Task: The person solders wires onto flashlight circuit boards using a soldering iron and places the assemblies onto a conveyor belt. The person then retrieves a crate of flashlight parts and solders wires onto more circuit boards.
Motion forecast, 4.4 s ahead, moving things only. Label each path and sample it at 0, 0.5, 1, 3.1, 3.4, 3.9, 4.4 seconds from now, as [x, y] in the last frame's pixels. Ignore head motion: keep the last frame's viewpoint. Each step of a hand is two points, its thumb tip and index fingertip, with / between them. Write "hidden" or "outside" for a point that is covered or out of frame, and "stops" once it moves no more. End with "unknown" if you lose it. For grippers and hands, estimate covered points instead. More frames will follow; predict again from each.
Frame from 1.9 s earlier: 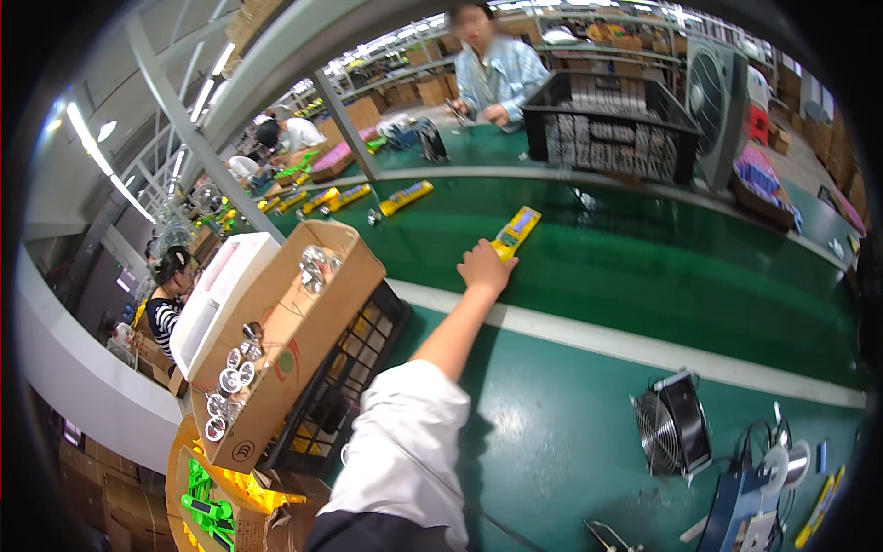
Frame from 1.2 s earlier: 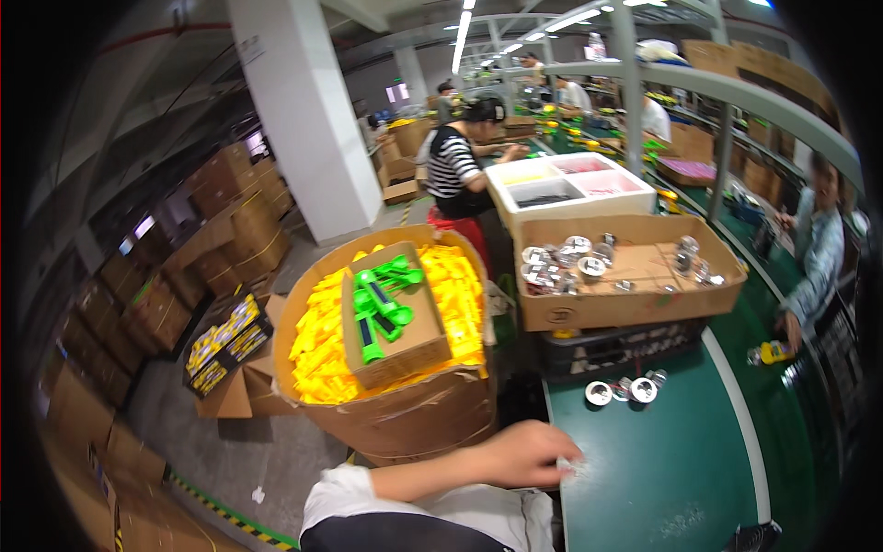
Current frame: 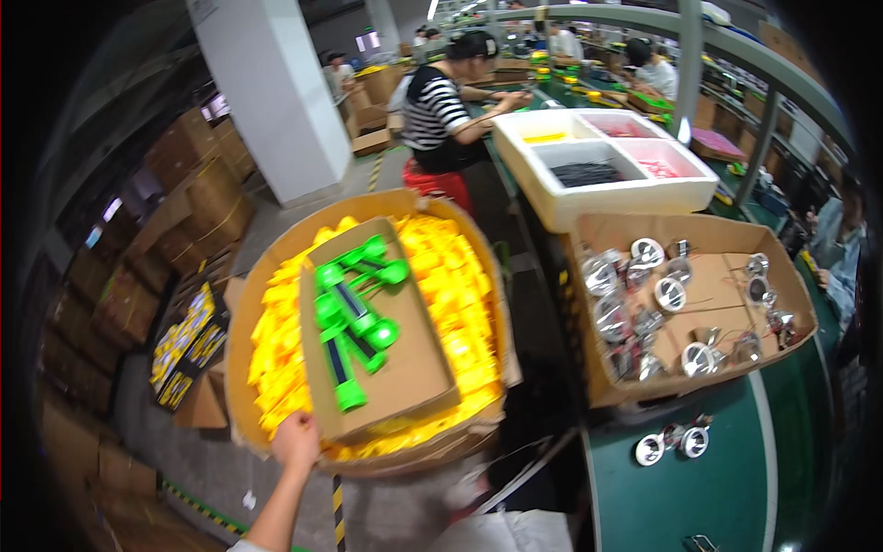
cardboard tray of green flashlight shells: [373, 328] [373, 328] [373, 328] [259, 255] [188, 303] [198, 331] [201, 343]
black crate of yellow flashlight housings: [188, 341] [188, 341] [188, 341] [188, 341] [192, 358] [184, 345] [180, 336]
left hand: [311, 418]/[307, 420] [307, 436]/[297, 442] [351, 464]/[348, 469] [183, 434]/[182, 438] [186, 403]/[185, 411] [177, 397]/[181, 402] [168, 385]/[175, 396]
right hand: outside [741, 550]/[734, 542] [720, 550]/[715, 549] [286, 334]/[297, 305] [215, 331]/[218, 309] [241, 316]/[249, 301] [243, 320]/[256, 328]

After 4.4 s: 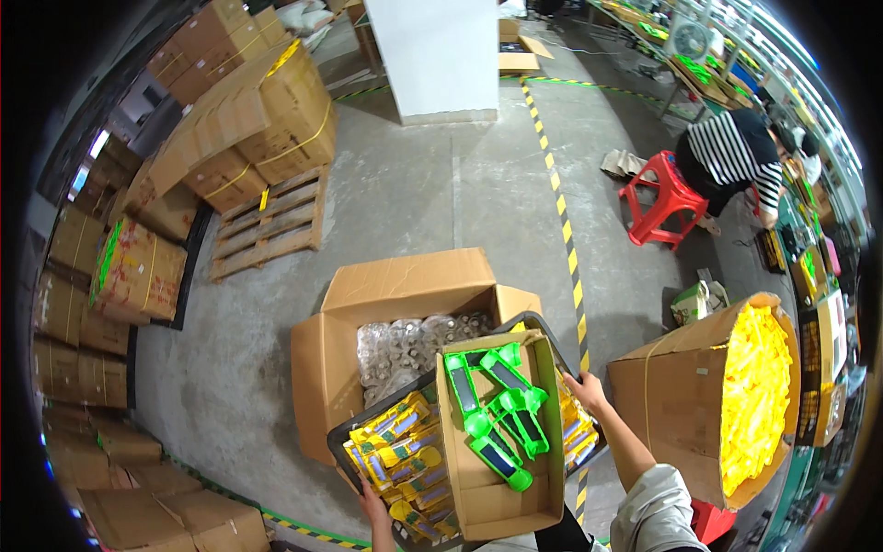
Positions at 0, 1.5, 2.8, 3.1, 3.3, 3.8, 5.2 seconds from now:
cardboard tray of green flashlight shells: [502, 433] [752, 423] [753, 392] [750, 385] [760, 379] [805, 426] hidden
black crate of yellow flashlight housings: [455, 439] [769, 384] stops
left hand: [362, 481]/[368, 483] [753, 288]/[738, 289] [756, 348]/[751, 341] [758, 341]/[749, 341] [748, 392]/[740, 391] [767, 494]/[767, 479] [769, 424]/[760, 420]
right hand: [562, 378]/[577, 383] [747, 490]/[737, 496] [715, 530]/[712, 536] outside [684, 546]/[679, 547] [789, 523]/[797, 504] unknown

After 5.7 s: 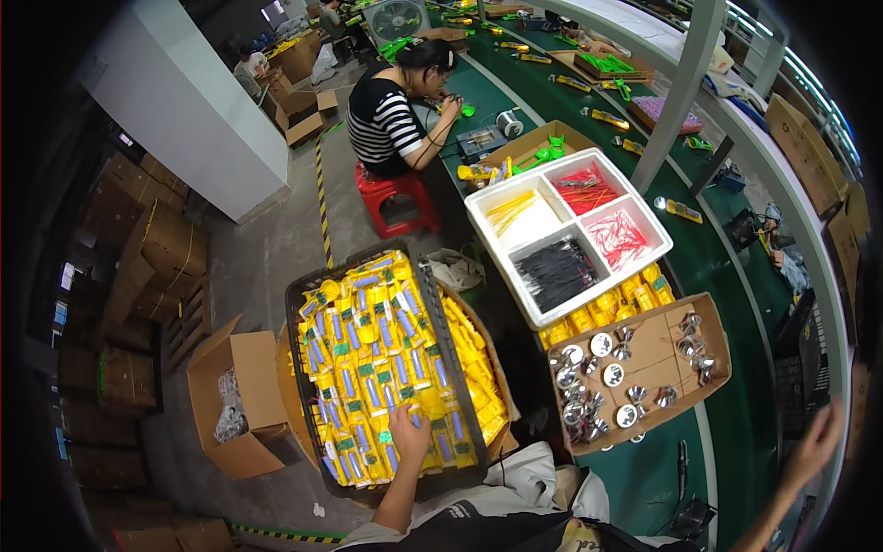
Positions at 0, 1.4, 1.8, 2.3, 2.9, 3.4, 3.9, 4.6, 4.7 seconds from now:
yellow flashlight housing with circuit board: hidden [617, 470] [644, 470] stops
soldering iron: [683, 469] [683, 469] [683, 469] [683, 469] [683, 469] [680, 503] [669, 512] [668, 529] [669, 533]
silver LED reflector with wires: [612, 438] [612, 438] [612, 438] [612, 438] [612, 438] [612, 438] [609, 441] [623, 461] hidden
left hand: [422, 416]/[407, 406] [581, 493]/[578, 464] [611, 484]/[619, 460] [596, 467]/[600, 454] [664, 481]/[669, 479] [670, 509]/[676, 509] [612, 449]/[616, 436] [623, 467]/[624, 455] [628, 466]/[630, 451]

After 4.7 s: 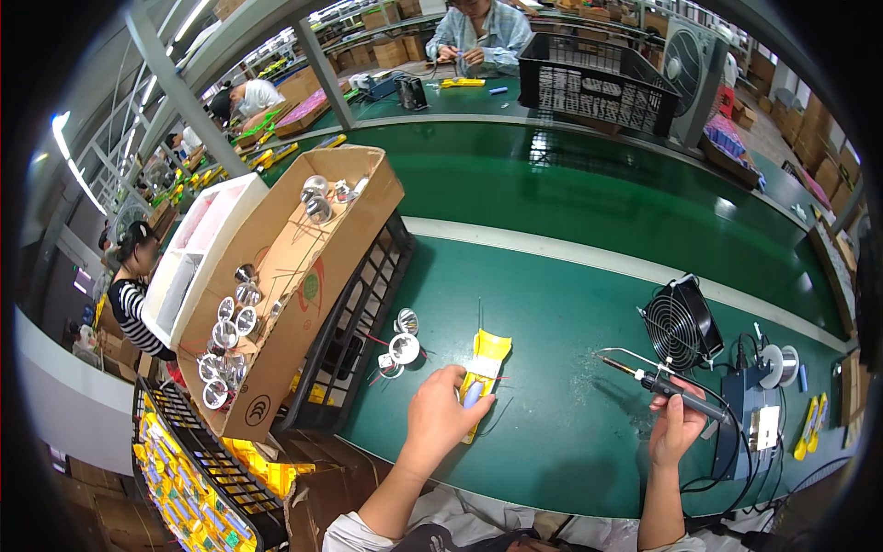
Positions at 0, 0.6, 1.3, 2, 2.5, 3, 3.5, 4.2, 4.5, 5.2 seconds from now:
yellow flashlight housing with circuit board: [481, 381] [499, 419] [520, 408] stops
soldering iron: [671, 389] [677, 386] [699, 381] [670, 379] [661, 396] [624, 420] [606, 440] [590, 447] stops
left hand: [481, 395]/[458, 378] [492, 444]/[482, 418] [503, 417]/[532, 409] [477, 443]/[478, 434] [484, 447]/[479, 445] [513, 463]/[505, 464] [514, 462]/[508, 459] stops
right hand: [675, 395]/[677, 379] [682, 389]/[682, 374] [711, 386]/[705, 370] [685, 382]/[682, 368] [684, 397]/[680, 386] [637, 424]/[646, 416] [619, 440]/[639, 431] [599, 455]/[622, 441] stops

